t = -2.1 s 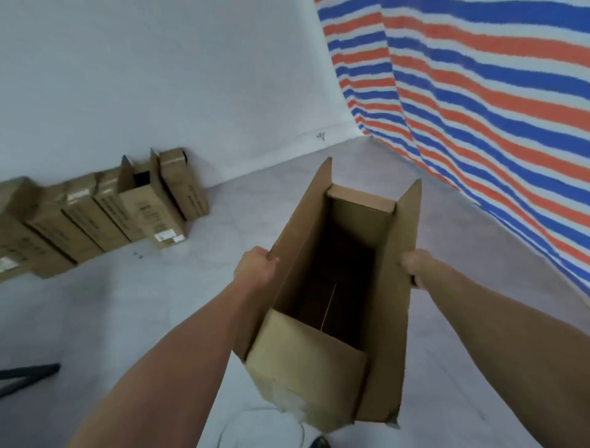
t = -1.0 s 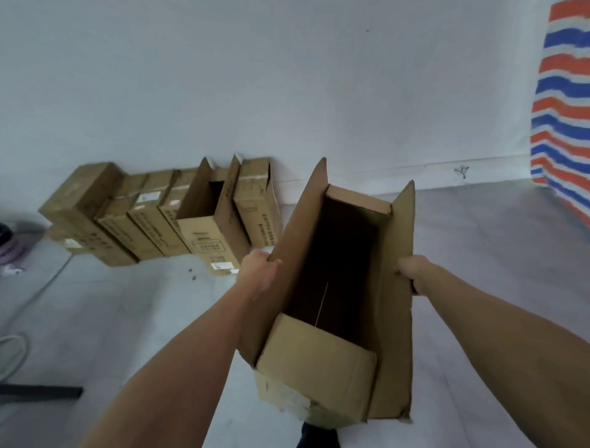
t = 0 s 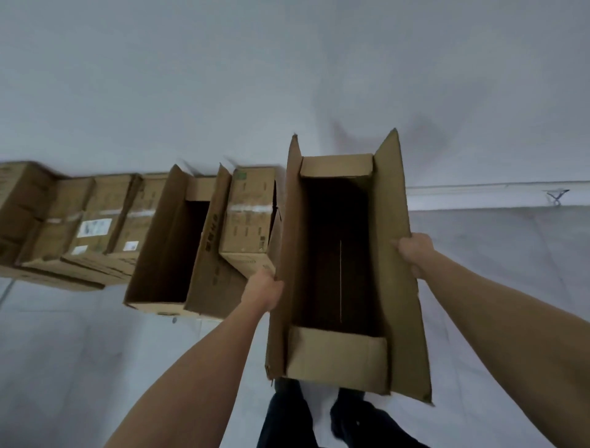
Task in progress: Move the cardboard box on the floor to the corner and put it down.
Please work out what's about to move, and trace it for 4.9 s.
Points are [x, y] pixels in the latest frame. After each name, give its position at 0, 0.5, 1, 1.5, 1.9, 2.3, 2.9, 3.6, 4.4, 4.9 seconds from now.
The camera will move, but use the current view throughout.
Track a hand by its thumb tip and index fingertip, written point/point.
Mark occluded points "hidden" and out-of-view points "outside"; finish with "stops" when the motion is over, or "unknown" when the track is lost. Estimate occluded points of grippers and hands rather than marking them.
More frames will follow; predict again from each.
open empty cardboard box with raised flaps: [339, 268] [327, 259] [327, 268] [309, 247] [316, 214] stops
left hand: [283, 283]/[279, 289] [265, 250]/[266, 256] [263, 251]/[263, 258] [280, 242]/[273, 245] [318, 320]/[314, 321] outside outside unknown
right hand: [392, 243]/[395, 246] [338, 215]/[344, 217] [329, 224]/[331, 227] [335, 247]/[336, 249] [389, 392]/[396, 386] outside unknown

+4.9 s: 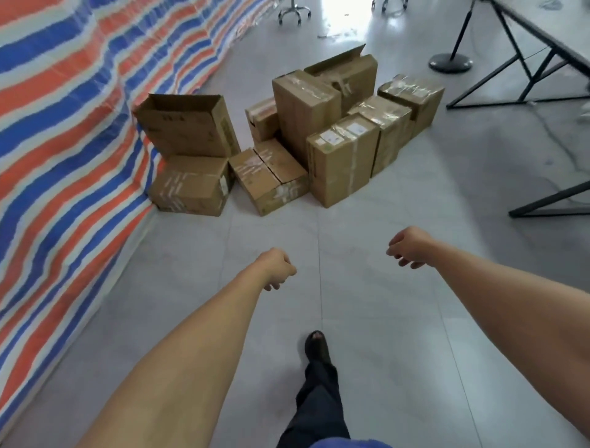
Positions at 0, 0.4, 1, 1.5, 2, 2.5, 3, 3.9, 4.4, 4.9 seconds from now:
taped cardboard box with white shipping labels: [343, 159] [343, 159] [343, 159] [343, 159] [344, 165] [342, 170] [334, 149] [253, 231] [227, 362] outside
left hand: [294, 268]/[289, 274] [324, 152]/[320, 150] [357, 97]/[356, 104] [337, 110]/[340, 112] [358, 132]/[361, 139] [362, 141]/[363, 144] [338, 117]/[343, 117] [285, 169]/[290, 167] [265, 357]/[274, 342] outside
right hand: [388, 254]/[390, 251] [398, 155]/[400, 155] [397, 88]/[397, 90] [362, 89]/[362, 93] [339, 115]/[337, 116] [340, 121]/[345, 121] [340, 94]/[343, 91] [256, 146]/[261, 147] [151, 309]/[167, 298] outside

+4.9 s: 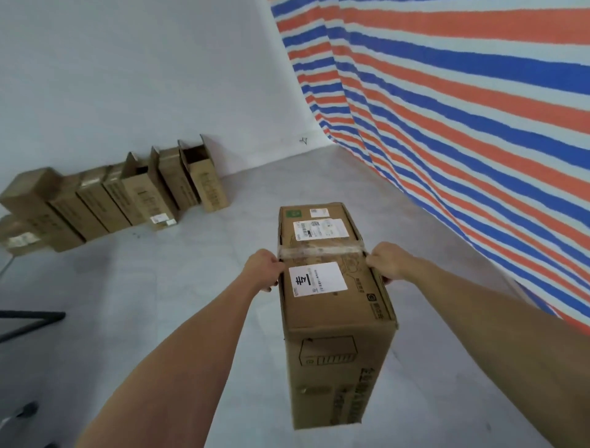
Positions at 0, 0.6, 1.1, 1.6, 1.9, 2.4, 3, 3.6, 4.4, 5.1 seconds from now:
taped cardboard box with white shipping labels: [332, 300] [307, 193] [266, 154] [248, 134] [240, 122] [223, 119] [214, 133] [212, 143] [206, 126] [206, 126]
left hand: [279, 266]/[277, 274] [270, 167]/[269, 168] [237, 137]/[237, 138] [225, 120]/[224, 120] [220, 115]/[220, 115] [208, 120]/[207, 118] [209, 136]/[209, 137] [212, 151]/[211, 149] [212, 119]/[212, 122] [237, 88]/[240, 90]
right hand: [367, 258]/[375, 275] [321, 158]/[326, 165] [278, 130]/[280, 133] [258, 115]/[259, 116] [249, 109]/[251, 109] [233, 113]/[233, 111] [224, 131]/[225, 129] [223, 145]/[224, 144] [228, 121]/[230, 123] [254, 93]/[259, 93]

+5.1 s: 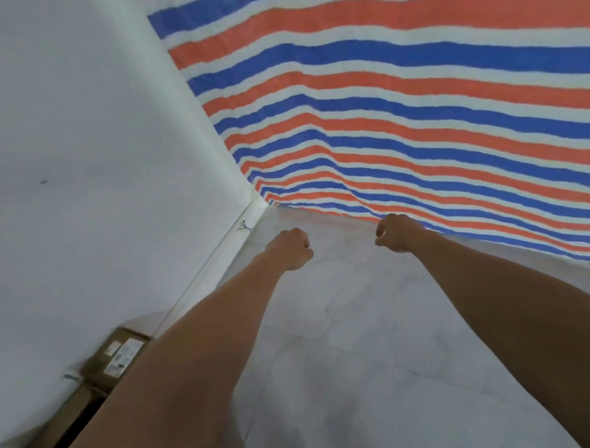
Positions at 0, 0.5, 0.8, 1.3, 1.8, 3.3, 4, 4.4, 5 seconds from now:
left hand: [312, 251]/[306, 249] outside outside outside unknown
right hand: [373, 241]/[380, 234] outside outside outside unknown

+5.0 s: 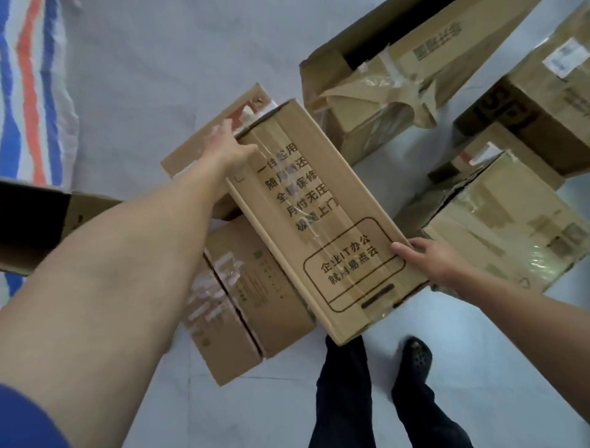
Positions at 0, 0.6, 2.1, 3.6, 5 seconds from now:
tall cardboard box with black Chinese print on top: [321, 220] [352, 245] outside outside outside
left hand: [259, 145]/[233, 125] [263, 170]/[261, 180] unknown
right hand: [390, 243]/[397, 250] [462, 261]/[463, 276] unknown

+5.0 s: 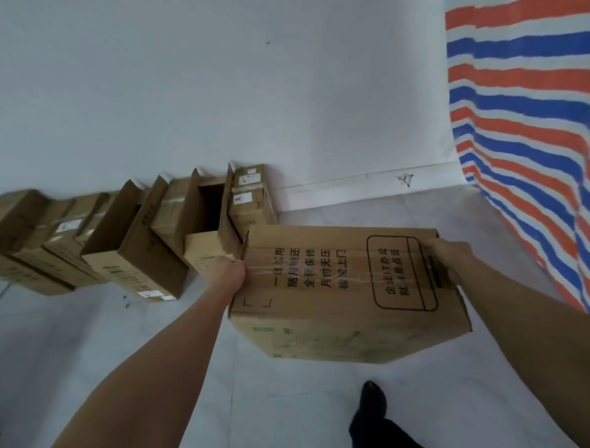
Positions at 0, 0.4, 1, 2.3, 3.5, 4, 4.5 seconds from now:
tall cardboard box with black Chinese print on top: [346, 286] [325, 220] [307, 208] [289, 188] [298, 191] [298, 191] hidden
left hand: [239, 262]/[235, 269] [239, 219]/[239, 217] [263, 202]/[252, 215] [280, 197]/[279, 206] [289, 192]/[286, 196] [349, 327]/[361, 323] outside
right hand: [419, 242]/[430, 252] [355, 158]/[366, 165] [306, 151]/[313, 154] [294, 168]/[303, 169] [323, 208]/[332, 215] [358, 426]/outside outside

